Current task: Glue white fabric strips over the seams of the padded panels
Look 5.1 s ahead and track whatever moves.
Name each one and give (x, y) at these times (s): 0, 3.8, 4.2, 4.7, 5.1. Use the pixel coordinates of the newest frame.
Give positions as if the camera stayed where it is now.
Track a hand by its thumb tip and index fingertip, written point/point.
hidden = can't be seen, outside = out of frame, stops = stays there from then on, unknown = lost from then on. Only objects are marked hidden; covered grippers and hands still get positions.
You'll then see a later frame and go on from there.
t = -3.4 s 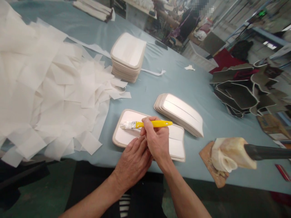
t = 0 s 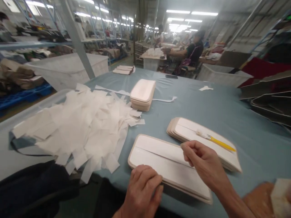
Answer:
white fabric strip: hidden (196, 162) (161, 162) (156, 161) (153, 160)
left hand: (156, 183)/(162, 181) (128, 190)/(131, 199) (129, 174)/(131, 174) (134, 164)/(136, 160) (135, 166)/(136, 160)
right hand: (179, 143)/(183, 152) (177, 147)/(180, 156) (147, 151)/(150, 160) (141, 143)/(147, 150) (142, 144)/(147, 150)

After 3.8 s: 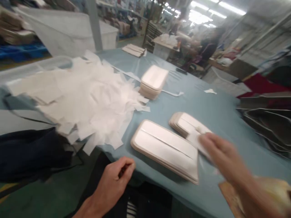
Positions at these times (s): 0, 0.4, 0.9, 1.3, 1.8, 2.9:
white fabric strip: (205, 150) (169, 146) (162, 144) (159, 143) (158, 143) (165, 142)
left hand: (135, 163)/(135, 171) (140, 150)/(139, 151) (141, 144)/(144, 140) (141, 145)/(144, 141) (141, 145)/(144, 141) (144, 130)/(146, 130)
right hand: (189, 135)/(188, 143) (156, 134)/(159, 143) (149, 126)/(154, 134) (149, 128)/(153, 134) (148, 128)/(152, 135) (148, 128)/(150, 134)

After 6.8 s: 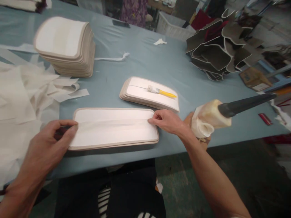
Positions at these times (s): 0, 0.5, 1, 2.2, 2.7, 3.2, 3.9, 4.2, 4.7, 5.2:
right hand: (150, 120)/(155, 124) (150, 121)/(157, 123) (149, 102)/(149, 105) (121, 123)/(123, 120) (119, 125)/(124, 124) (119, 126)/(126, 125) (119, 126)/(126, 125) (116, 128)/(125, 124) (146, 108)/(149, 107) (162, 94)/(162, 92)

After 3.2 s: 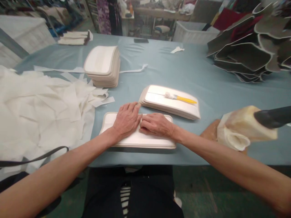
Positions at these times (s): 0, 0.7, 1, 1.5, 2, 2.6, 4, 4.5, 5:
yellow-handled glue brush: (181, 98) (181, 98) (181, 98) (181, 98) (177, 97) (178, 95) (198, 100) (216, 106) (220, 99)
left hand: (141, 115)/(141, 106) (119, 109)/(116, 99) (137, 142)/(138, 126) (132, 148)/(137, 129) (168, 110)/(166, 102) (166, 112)/(161, 107) (168, 112)/(163, 109) (171, 110)/(162, 109) (176, 107)/(167, 104)
right hand: (139, 128)/(144, 127) (138, 127)/(144, 127) (136, 130)/(144, 126) (164, 113)/(166, 112) (181, 100)/(180, 97) (182, 96)/(180, 96) (200, 100)/(203, 100) (217, 106)/(221, 106) (222, 98)/(222, 100)

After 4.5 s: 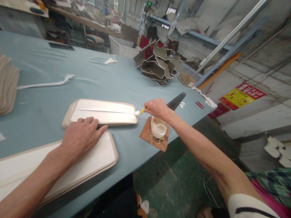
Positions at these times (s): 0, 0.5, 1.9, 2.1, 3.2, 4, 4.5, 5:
yellow-handled glue brush: (143, 111) (140, 106) (108, 108) (100, 109) hidden (101, 116) stops
white padded panel with beige edge: (105, 112) (106, 111) (60, 75) (41, 81) (34, 152) (69, 163) (31, 176) (31, 176)
left hand: (105, 127)/(97, 127) (109, 123)/(101, 121) (40, 76)/(40, 83) (12, 89)/(18, 96) (12, 197)/(20, 195) (75, 184)/(66, 196) outside unknown
right hand: (144, 111)/(147, 110) (141, 105)/(144, 106) (112, 110)/(113, 107) (104, 110)/(104, 108) (80, 163)/(97, 164) (104, 156)/(115, 144) outside/(15, 167) outside

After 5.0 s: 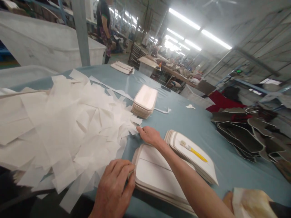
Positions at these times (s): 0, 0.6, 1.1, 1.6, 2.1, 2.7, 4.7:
white fabric strip: hidden (138, 123) (143, 153) (184, 207) (175, 181) (164, 174) (175, 168)
left hand: (131, 169)/(136, 171) (131, 145)/(131, 137) (156, 177)/(160, 172) (187, 214)/outside (175, 189)/(172, 198) (157, 196)/(158, 183) unknown
right hand: (136, 127)/(140, 138) (148, 123)/(151, 131) (173, 171)/(171, 193) (191, 215)/(175, 205) (164, 172)/(165, 179) (154, 163)/(162, 174) (194, 168)/(199, 177)

